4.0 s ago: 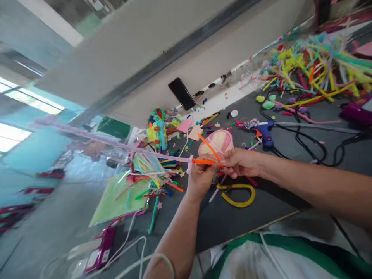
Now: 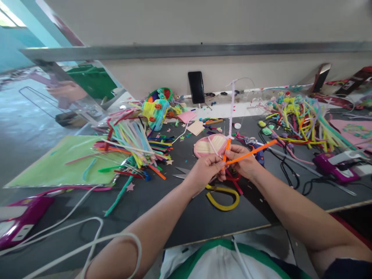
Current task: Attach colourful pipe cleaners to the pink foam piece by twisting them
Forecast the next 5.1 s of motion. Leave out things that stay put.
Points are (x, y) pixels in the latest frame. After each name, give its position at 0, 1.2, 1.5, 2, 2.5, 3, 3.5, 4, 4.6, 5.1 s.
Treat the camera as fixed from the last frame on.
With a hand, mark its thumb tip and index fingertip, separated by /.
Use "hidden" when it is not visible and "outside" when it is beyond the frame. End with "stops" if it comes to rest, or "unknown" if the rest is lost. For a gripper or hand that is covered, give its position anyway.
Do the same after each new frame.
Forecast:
long lavender pipe cleaner stem: (232, 111) (180, 97) (196, 83) (159, 125) (240, 83) (210, 93) (202, 108) (208, 106) (211, 90) (244, 99)
orange pipe cleaner: (232, 159) (215, 146) (218, 147) (211, 146) (229, 143) (217, 153) (211, 151) (213, 151) (211, 152) (219, 156)
left hand: (228, 162)/(223, 168) (214, 150)/(212, 153) (219, 156)/(217, 157) (219, 157)/(222, 158) (216, 159)/(213, 156) (222, 160)/(226, 151) (212, 153)/(217, 149) (215, 154)/(217, 149) (222, 155)/(218, 158) (224, 162)/(223, 161)
right hand: (225, 152)/(224, 155) (223, 151)/(227, 154) (219, 160)/(216, 155) (220, 155)/(219, 155) (233, 144)/(233, 148) (224, 153)/(225, 156) (223, 152)/(216, 158) (220, 159)/(216, 161) (217, 158)/(219, 163) (222, 155)/(217, 149)

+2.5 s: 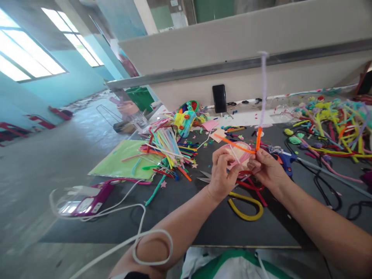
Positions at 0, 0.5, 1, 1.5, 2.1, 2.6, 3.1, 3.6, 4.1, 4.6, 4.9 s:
long lavender pipe cleaner stem: (264, 95) (235, 105) (227, 118) (232, 116) (236, 102) (268, 109) (274, 105) (268, 119) (271, 118) (271, 122) (272, 125)
orange pipe cleaner: (252, 150) (240, 160) (234, 158) (236, 158) (234, 159) (242, 163) (244, 164) (245, 164) (246, 161) stops
left hand: (240, 165)/(236, 162) (246, 167)/(249, 158) (235, 159)/(240, 156) (238, 161)/(240, 156) (245, 163)/(240, 165) (247, 169)/(246, 169) (249, 171)/(250, 171) (245, 166)/(245, 172) (251, 169)/(249, 169) (246, 169)/(247, 173) (249, 168)/(248, 174)
right hand: (256, 152)/(256, 156) (247, 161)/(248, 164) (246, 159)/(239, 164) (243, 166)/(239, 168) (240, 165)/(241, 169) (245, 162)/(239, 156) (245, 163)/(248, 165) (248, 157)/(254, 165) (248, 158)/(254, 164) (249, 157)/(249, 160) (253, 154)/(249, 158)

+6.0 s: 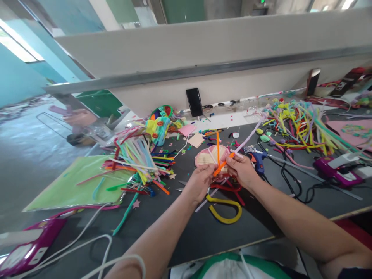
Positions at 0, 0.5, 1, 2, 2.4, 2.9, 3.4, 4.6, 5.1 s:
long lavender pipe cleaner stem: (250, 136) (244, 135) (243, 135) (247, 130) (243, 128) (242, 128) (224, 130) (164, 90) (233, 132)
orange pipe cleaner: (221, 165) (219, 167) (221, 168) (221, 165) (222, 165) (222, 163) (205, 155) (178, 145) (214, 156)
yellow-handled scissors: (213, 203) (213, 203) (213, 203) (213, 203) (213, 203) (213, 203) (213, 203) (260, 168) (235, 153)
left hand: (217, 165)/(219, 169) (219, 167)/(219, 171) (220, 169)/(218, 175) (223, 170)/(223, 174) (226, 170)/(223, 179) (225, 168)/(224, 177) (207, 159)/(207, 165) (180, 151)/(184, 154) (208, 165)/(207, 164)
right hand: (227, 158)/(226, 163) (223, 160)/(223, 164) (223, 162)/(226, 168) (223, 162)/(223, 165) (223, 161)/(226, 167) (225, 158)/(230, 165) (222, 165)/(219, 162) (254, 182)/(241, 161) (215, 161)/(219, 156)

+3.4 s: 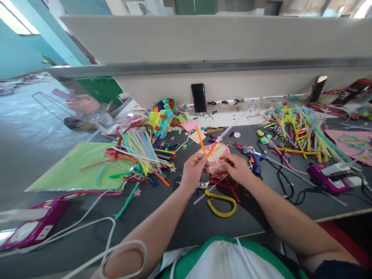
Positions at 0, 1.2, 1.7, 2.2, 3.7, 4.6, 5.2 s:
long lavender pipe cleaner stem: (227, 130) (174, 87) (236, 133) (240, 131) (199, 99) (210, 118) (213, 98)
orange pipe cleaner: (207, 153) (182, 141) (216, 154) (224, 158) (191, 139) (198, 139) (196, 139)
yellow-handled scissors: (211, 197) (257, 170) (236, 154) hidden (219, 164) (219, 162) (224, 177)
left hand: (209, 157)/(208, 162) (184, 147)/(188, 151) (209, 163)/(208, 161) (223, 171)/(220, 169) (190, 150)/(188, 151) (195, 152)/(193, 152) (194, 152)/(193, 153)
right hand: (222, 163)/(220, 160) (252, 183)/(240, 161) (217, 160)/(221, 155) unknown

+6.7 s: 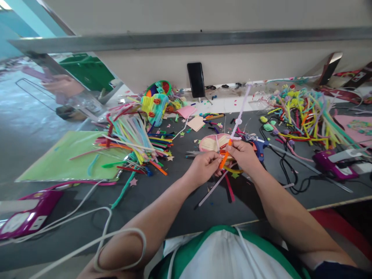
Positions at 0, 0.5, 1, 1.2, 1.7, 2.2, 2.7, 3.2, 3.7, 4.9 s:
long lavender pipe cleaner stem: (241, 112) (236, 104) (228, 94) (232, 105) (232, 107) (235, 108) (228, 107) (209, 112) (204, 120) (203, 112)
orange pipe cleaner: (226, 154) (224, 150) (224, 148) (226, 148) (225, 148) (225, 149) (226, 155) (226, 160) (225, 154) (222, 145)
left hand: (224, 162)/(222, 164) (225, 165)/(223, 166) (224, 161)/(223, 166) (224, 159)/(224, 166) (228, 158)/(225, 164) (223, 160)/(223, 164) (213, 140)/(215, 142) (216, 134)/(215, 135) (217, 137)/(214, 138) (217, 138)/(216, 141)
right hand: (224, 147)/(228, 153) (224, 148)/(228, 154) (225, 147)/(222, 148) (226, 146)/(227, 150) (225, 145)/(226, 149) (224, 145)/(229, 153) (226, 148)/(223, 151) (223, 152)/(222, 157) (222, 147)/(220, 151) (220, 146)/(220, 147)

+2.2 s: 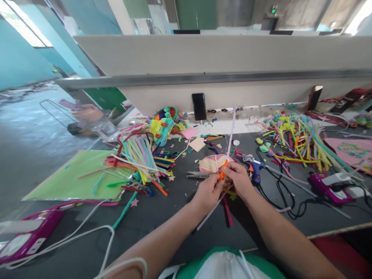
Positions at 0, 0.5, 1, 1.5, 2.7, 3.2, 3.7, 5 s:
long lavender pipe cleaner stem: (231, 134) (226, 134) (210, 139) (205, 145) (205, 137) (204, 137) (206, 139) (202, 150)
orange pipe cleaner: (223, 170) (224, 177) (224, 182) (223, 176) (221, 167) (221, 167) (220, 171) hidden
left hand: (222, 181)/(222, 185) (212, 163)/(214, 164) (215, 157)/(215, 158) (216, 160)/(213, 160) (216, 161)/(215, 163) (218, 162)/(216, 165) (217, 165)/(218, 162) (223, 168)/(221, 168)
right hand: (222, 168)/(227, 174) (224, 171)/(222, 173) (221, 174)/(221, 179) (221, 170)/(219, 172) (219, 168)/(219, 169) (218, 169)/(218, 170) (218, 170)/(218, 172) (223, 167)/(224, 171)

